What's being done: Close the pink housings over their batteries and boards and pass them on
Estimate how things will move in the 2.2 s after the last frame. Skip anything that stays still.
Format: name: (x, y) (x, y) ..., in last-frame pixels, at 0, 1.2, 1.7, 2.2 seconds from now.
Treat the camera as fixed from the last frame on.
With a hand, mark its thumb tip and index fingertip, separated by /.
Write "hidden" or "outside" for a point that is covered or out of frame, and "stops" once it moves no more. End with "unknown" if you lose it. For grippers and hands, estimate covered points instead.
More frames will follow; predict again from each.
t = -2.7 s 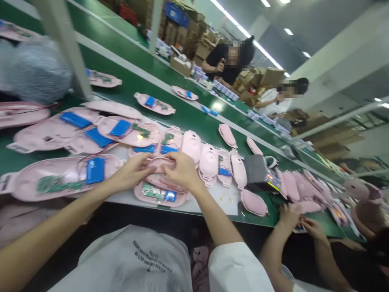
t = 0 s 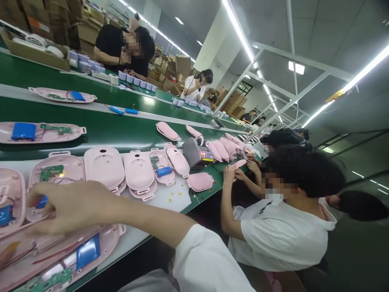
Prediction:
pink padded housing lid: (43, 247) (125, 123) (140, 130) (140, 130)
pink housing base with battery and board: (40, 132) hidden hidden (70, 247)
right hand: (28, 234)/(26, 212) (136, 123)/(142, 121) (213, 161)/(207, 168) (203, 168)/(205, 168)

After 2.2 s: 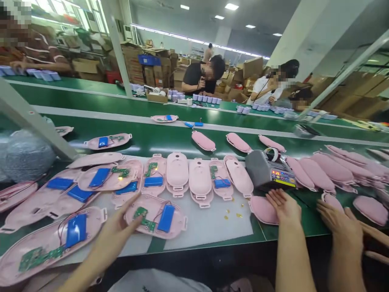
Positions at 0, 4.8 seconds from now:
pink housing base with battery and board: (155, 217) (266, 258)
right hand: (275, 190)/(277, 190) (234, 217)/(231, 190)

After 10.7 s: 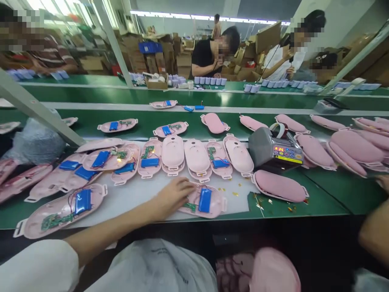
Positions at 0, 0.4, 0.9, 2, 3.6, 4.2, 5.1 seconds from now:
pink housing base with battery and board: (202, 201) (186, 205) (186, 208) (186, 208) (186, 208) (186, 208) (173, 213)
pink padded housing lid: (275, 272) (198, 182) (200, 180) (184, 181) (191, 184) (185, 181) (178, 200)
left hand: (186, 198)/(196, 190) (156, 184)/(157, 176) (151, 184)/(157, 185) (166, 187)/(168, 183) (169, 181)/(174, 174) (164, 185)/(172, 181) (151, 207)/(169, 197)
right hand: (253, 247)/(252, 232) (191, 174)/(194, 172) (172, 186)/(192, 165) (167, 179)/(171, 178) unknown

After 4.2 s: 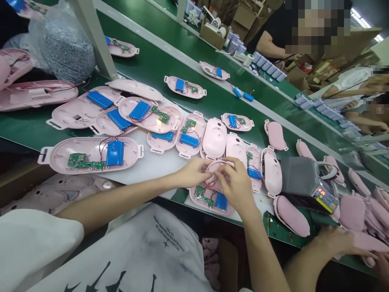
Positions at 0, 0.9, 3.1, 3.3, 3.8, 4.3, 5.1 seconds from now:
pink housing base with battery and board: (211, 200) (200, 199) hidden hidden hidden hidden hidden
pink padded housing lid: (218, 173) (210, 190) (270, 130) stops
pink housing base with battery and board: (237, 122) (237, 122) (190, 181) (189, 182) (185, 183) (182, 187) (182, 187)
pink padded housing lid: hidden hidden outside (238, 207) (223, 196) (191, 173) (195, 169)
left hand: (213, 177)/(220, 175) (204, 199)/(223, 196) (197, 174)/(186, 165) (193, 172)/(182, 165) (181, 167)/(180, 169) (185, 170)/(187, 168) (182, 164)/(185, 164)
right hand: (218, 171)/(217, 175) (204, 215)/(212, 187) (293, 259)/(284, 247) (236, 193)/(235, 180) (233, 192)/(225, 183) (211, 170)/(199, 161) (210, 164)/(203, 155)

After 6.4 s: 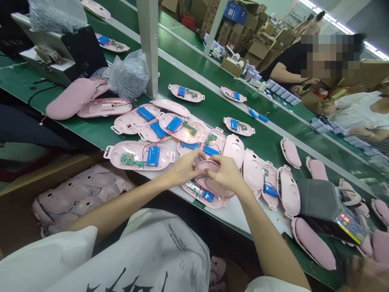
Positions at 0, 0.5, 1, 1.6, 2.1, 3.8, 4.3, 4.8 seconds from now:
pink padded housing lid: (214, 175) (212, 171) (211, 167) (206, 165) (206, 173) (280, 143) stops
pink housing base with battery and board: (239, 127) (239, 127) (239, 127) (239, 127) (239, 127) hidden hidden (214, 194)
right hand: (209, 169)/(207, 167) (335, 215)/(306, 205) (349, 229)/(335, 235) (205, 161)/(205, 165) (211, 165)/(214, 165) unknown

